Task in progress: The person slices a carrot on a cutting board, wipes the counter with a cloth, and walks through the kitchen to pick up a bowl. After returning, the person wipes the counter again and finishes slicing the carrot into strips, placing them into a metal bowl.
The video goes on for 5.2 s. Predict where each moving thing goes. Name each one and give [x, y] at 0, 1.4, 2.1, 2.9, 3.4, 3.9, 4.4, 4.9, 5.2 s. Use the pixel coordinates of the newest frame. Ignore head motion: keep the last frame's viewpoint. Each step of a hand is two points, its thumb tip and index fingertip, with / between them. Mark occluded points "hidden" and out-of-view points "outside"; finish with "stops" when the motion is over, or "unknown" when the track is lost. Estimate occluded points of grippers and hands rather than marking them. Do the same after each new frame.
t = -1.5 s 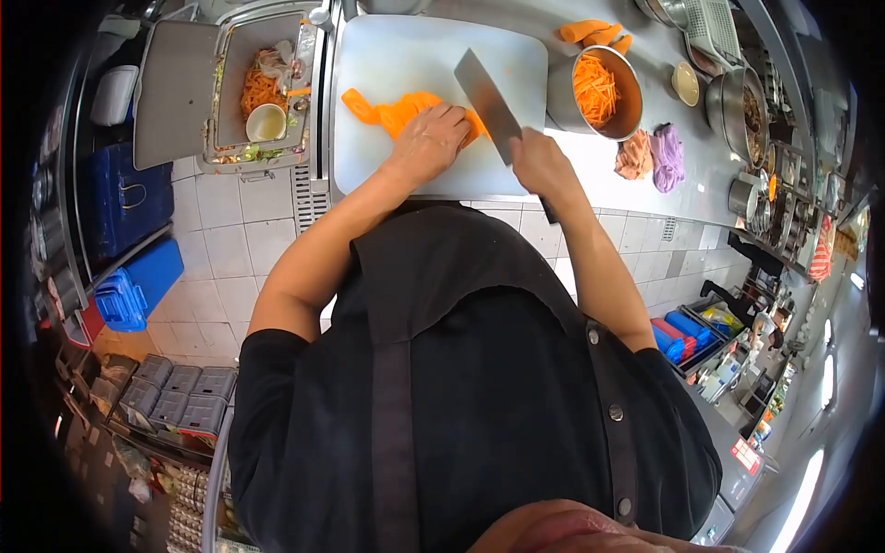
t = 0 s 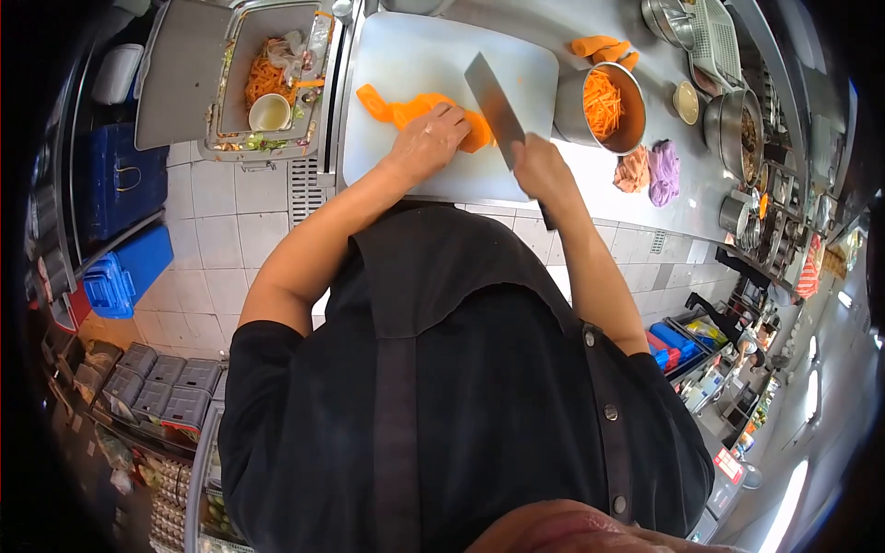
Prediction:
cleaver with black handle: [501, 118] [493, 111] [488, 98] [491, 104] [482, 113] [477, 101] [489, 109] [481, 114] [488, 115]
right hand: [510, 144]/[521, 150] [503, 138]/[514, 143] [500, 139]/[510, 145] [500, 138]/[511, 143] [490, 154]/[499, 163] [490, 142]/[497, 150] [494, 141]/[505, 146] [486, 151]/[496, 156] [496, 145]/[505, 153]

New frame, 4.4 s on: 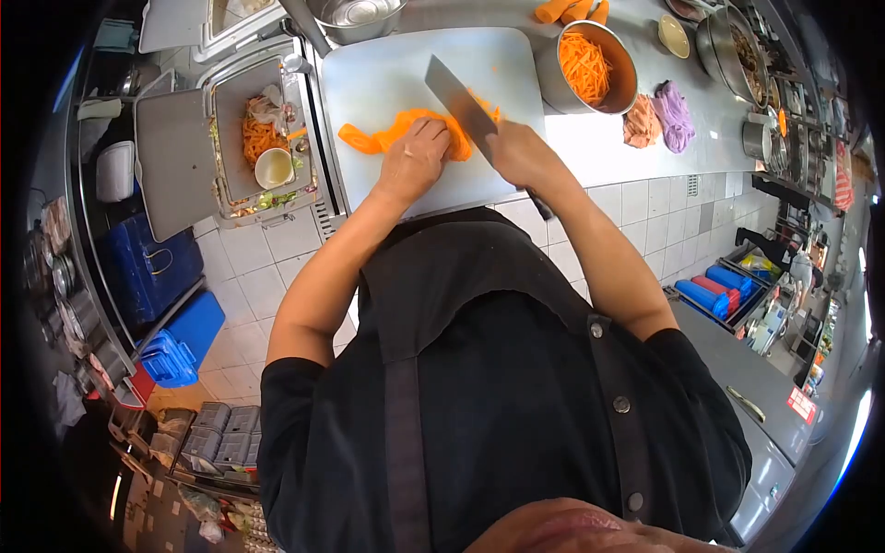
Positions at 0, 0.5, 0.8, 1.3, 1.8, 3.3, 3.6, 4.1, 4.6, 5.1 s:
cleaver with black handle: [467, 111] [462, 118] [468, 118] [476, 106] [587, 75] [566, 120] [555, 121] [534, 145] [653, 124] [654, 115]
bunch of carrot strips: [488, 109] [488, 109] [488, 109] [501, 113] [636, 101] hidden hidden hidden hidden hidden
bunch of carrot strips: hidden hidden hidden hidden [552, 102] [495, 119] [507, 112] [503, 103] [609, 63] hidden
left hand: [445, 150]/[446, 143] [445, 148]/[443, 145] [445, 149]/[443, 145] [447, 153]/[448, 142] [616, 155]/[621, 115] [496, 88]/[455, 66] [530, 119]/[496, 88] [527, 104]/[508, 84] [624, 55]/[613, 42] [514, 126]/[515, 118]
right hand: [482, 142]/[495, 143] [478, 153]/[491, 155] [485, 146]/[498, 150] [502, 142]/[513, 145] [621, 124]/[636, 118] [589, 148]/[594, 153] [576, 147]/[579, 152] [545, 151]/[546, 158] [660, 155]/[651, 160] [664, 150]/[661, 155]

